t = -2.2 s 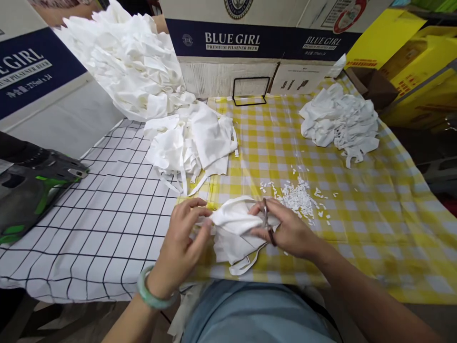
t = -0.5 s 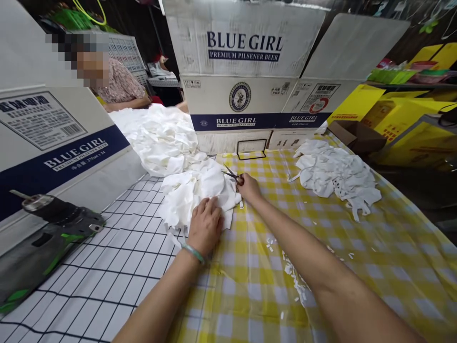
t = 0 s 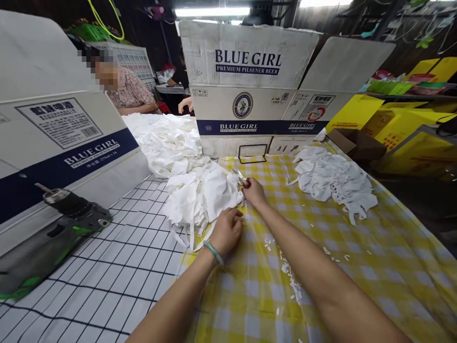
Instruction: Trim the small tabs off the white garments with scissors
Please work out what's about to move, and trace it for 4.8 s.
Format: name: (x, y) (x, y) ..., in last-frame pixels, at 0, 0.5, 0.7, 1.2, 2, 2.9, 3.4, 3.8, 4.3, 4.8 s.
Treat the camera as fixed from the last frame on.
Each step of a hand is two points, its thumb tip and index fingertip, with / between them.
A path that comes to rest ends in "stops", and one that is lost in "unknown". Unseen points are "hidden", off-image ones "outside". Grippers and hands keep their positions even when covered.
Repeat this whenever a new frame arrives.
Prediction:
metal scissors: (243, 180) (265, 280) (245, 225) (206, 257) (274, 283) (280, 296) (290, 296) (327, 297) (232, 243) (268, 297)
white garment with straps: (218, 191) (222, 201) (229, 216) (192, 266) (211, 282) (223, 276) (229, 276) (241, 277) (215, 286) (202, 278)
left hand: (244, 219)/(245, 218) (233, 227)/(226, 230) (230, 254)/(229, 260) (145, 289)/(165, 297) (252, 264)/(259, 282) (268, 281)/(272, 302) (279, 283)/(286, 302) (306, 286)/(306, 310) (198, 285)/(189, 295) (221, 250)/(227, 241)
right hand: (241, 187)/(246, 184) (247, 292)/(257, 285) (235, 236)/(241, 226) (177, 281)/(197, 264) (255, 301)/(266, 291) (272, 323)/(297, 313) (281, 315)/(311, 320) (313, 303)/(331, 320) (237, 247)/(234, 243) (251, 311)/(267, 303)

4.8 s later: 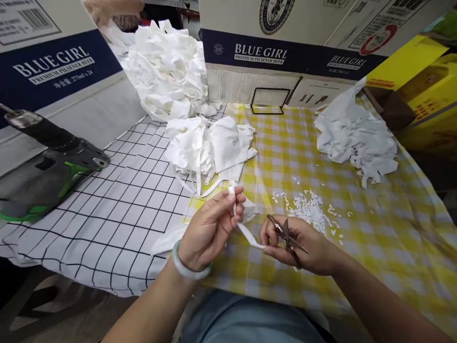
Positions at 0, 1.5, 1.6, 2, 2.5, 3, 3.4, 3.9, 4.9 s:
metal scissors: (286, 238) (241, 201) (248, 208) (275, 229) (280, 204) (276, 212) (279, 229) (280, 229) (306, 232)
white garment with straps: (214, 217) (228, 244) (231, 243) (214, 217) (233, 229) (223, 226) (218, 218) (218, 217) (234, 234)
left hand: (237, 194)/(243, 187) (234, 205)/(245, 216) (235, 203)/(245, 212) (264, 214)/(272, 227) (258, 217)/(261, 226) (261, 202)/(267, 214) (270, 212)/(275, 225) (272, 214)/(275, 231) (244, 240)/(237, 213)
right hand: (267, 247)/(284, 242) (224, 219)/(230, 211) (232, 221)/(239, 211) (261, 247)/(283, 241) (260, 212)/(265, 210) (259, 226)/(265, 222) (270, 243)/(290, 240) (269, 242)/(289, 241) (285, 246)/(297, 227)

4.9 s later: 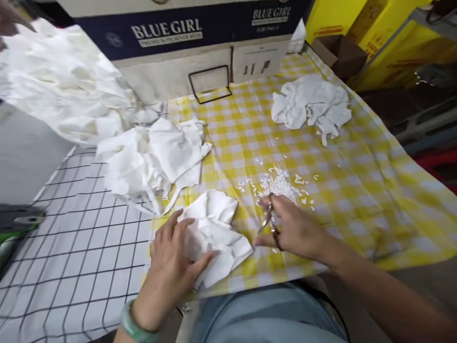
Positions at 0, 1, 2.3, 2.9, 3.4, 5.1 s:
metal scissors: (269, 215) (201, 147) (139, 223) (232, 222) (226, 221) (189, 170)
white garment with straps: (213, 236) (303, 99) stops
white garment with straps: hidden (177, 154) (168, 176) (174, 179) (173, 178) (167, 204)
left hand: (212, 245)/(198, 221) (220, 186)/(225, 184) (150, 272)/(168, 271) (198, 217)/(211, 224) (205, 222)/(216, 221) (168, 311)/(174, 321)
right hand: (252, 238)/(261, 213) (213, 156)/(213, 151) (150, 247)/(175, 220) (217, 247)/(236, 228) (219, 245)/(239, 228) (180, 186)/(199, 177)

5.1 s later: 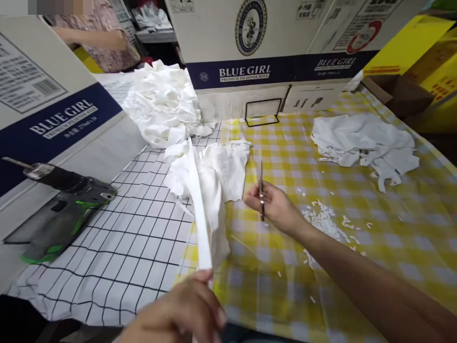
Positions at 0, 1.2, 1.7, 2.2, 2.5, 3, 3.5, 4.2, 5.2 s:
metal scissors: (261, 193) (257, 237) (256, 264) (266, 164) (271, 165) (271, 165) (271, 165) (271, 165) (278, 162)
white garment with straps: (206, 212) (221, 239) (228, 242) (233, 225) (233, 225) (233, 225) (235, 250) (234, 235) hidden
left hand: (228, 325)/(229, 339) (198, 226)/(200, 238) (189, 199)/(197, 191) (185, 141)/(181, 141) (183, 142)/(180, 141) (157, 144)/(152, 141) (124, 186)/(127, 181) (224, 249)/(230, 248) unknown
right hand: (240, 202)/(252, 197) (230, 246)/(243, 241) (241, 265)/(248, 260) (268, 174)/(273, 174) (230, 136)/(229, 142) (175, 132)/(174, 135) (212, 204)/(209, 204) (230, 220)/(226, 222) (286, 167)/(281, 168)

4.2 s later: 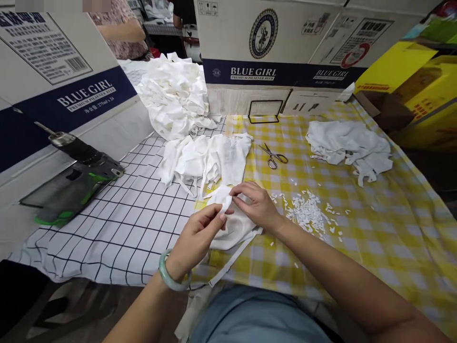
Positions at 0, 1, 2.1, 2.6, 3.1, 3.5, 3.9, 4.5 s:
metal scissors: (273, 156) (276, 154) (296, 258) (296, 258) (288, 249) (301, 224) (282, 205) (285, 201)
white garment with straps: (230, 219) hidden (218, 207) (222, 217) (218, 218) (213, 221) stops
right hand: (233, 194)/(230, 194) (282, 159)/(278, 160) (259, 217)/(251, 217) (231, 209)/(225, 218) (305, 249)/(299, 250) (311, 223)/(310, 223) (288, 219)/(285, 211) (281, 217)/(282, 204)

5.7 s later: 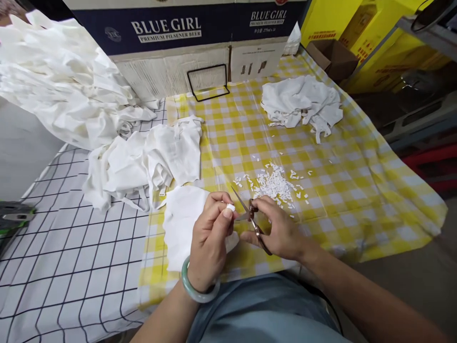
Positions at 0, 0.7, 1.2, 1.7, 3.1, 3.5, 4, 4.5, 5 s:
metal scissors: (251, 217) (259, 218) (261, 218) (279, 219) (215, 102) (192, 116) (170, 169) (198, 239) (181, 199)
white garment with straps: (186, 224) (185, 227) (184, 227) (188, 229) (293, 97) stops
white garment with straps: (182, 151) (182, 151) (182, 151) (182, 151) (180, 146) (174, 166) (148, 218) (137, 225) (172, 214)
left hand: (230, 207)/(240, 221) (242, 210)/(251, 222) (246, 212)/(254, 223) (269, 212)/(278, 224) (188, 147)/(192, 145) (171, 207)/(180, 210) (109, 247)/(109, 247) (146, 255)/(161, 241) (162, 254)/(180, 261)
right hand: (236, 236)/(249, 221) (250, 237)/(271, 230) (252, 234)/(274, 231) (269, 223)/(288, 231) (215, 121)/(222, 109) (195, 134)/(198, 124) (178, 187)/(184, 171) (182, 257)/(200, 243) (188, 206)/(201, 192)

